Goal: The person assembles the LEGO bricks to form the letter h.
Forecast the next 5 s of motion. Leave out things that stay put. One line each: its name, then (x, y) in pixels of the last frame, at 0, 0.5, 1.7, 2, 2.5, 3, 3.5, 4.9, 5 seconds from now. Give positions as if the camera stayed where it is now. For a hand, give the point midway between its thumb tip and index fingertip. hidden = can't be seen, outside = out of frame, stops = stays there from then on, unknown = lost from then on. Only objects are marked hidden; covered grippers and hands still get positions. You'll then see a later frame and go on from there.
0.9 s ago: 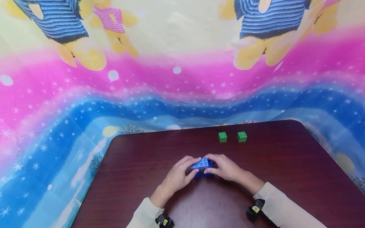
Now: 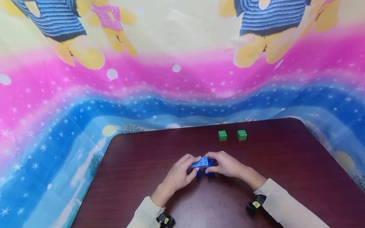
right hand: (205, 166) (206, 166) (204, 166) (205, 166) (206, 166) (232, 142) (245, 130) (244, 136) (244, 137)

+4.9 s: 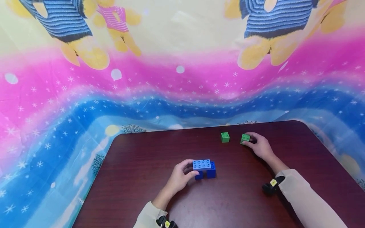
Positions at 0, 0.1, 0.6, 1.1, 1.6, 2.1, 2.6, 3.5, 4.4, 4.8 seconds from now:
green square brick: (245, 139) (245, 139) (247, 140) (238, 141) (222, 146) (208, 156) (199, 161) (197, 160) stops
right hand: (247, 138) (247, 139) (248, 140) (239, 140) (223, 146) (207, 157) (199, 161) stops

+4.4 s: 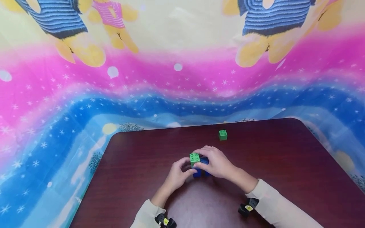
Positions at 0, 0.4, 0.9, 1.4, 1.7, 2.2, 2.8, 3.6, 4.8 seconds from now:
right hand: (195, 160) (195, 160) (195, 160) (196, 160) (207, 148) (225, 132) (226, 130) (226, 135) (223, 138)

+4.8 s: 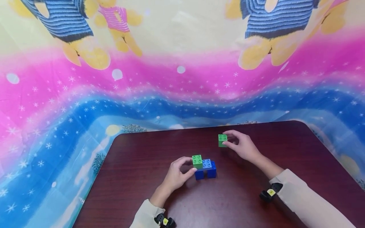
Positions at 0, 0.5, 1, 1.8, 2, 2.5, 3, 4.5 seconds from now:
green square brick: (223, 140) (216, 144) (206, 150) (194, 156) stops
right hand: (225, 139) (218, 143) (208, 149) (196, 156) stops

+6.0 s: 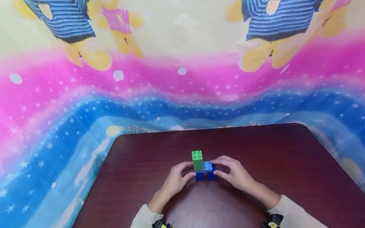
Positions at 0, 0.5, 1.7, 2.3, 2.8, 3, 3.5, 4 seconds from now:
green square brick: (198, 167) (199, 168) (202, 152) (202, 148) stops
green square brick: (197, 158) (198, 157) (201, 141) (201, 138) (202, 138) (202, 138) (204, 142) (203, 141)
blue brick arch with light blue top: (205, 172) (206, 172) (210, 165) (210, 164) stops
left hand: (198, 169) (199, 169) (202, 158) stops
right hand: (213, 169) (214, 168) (217, 158) (217, 158) stops

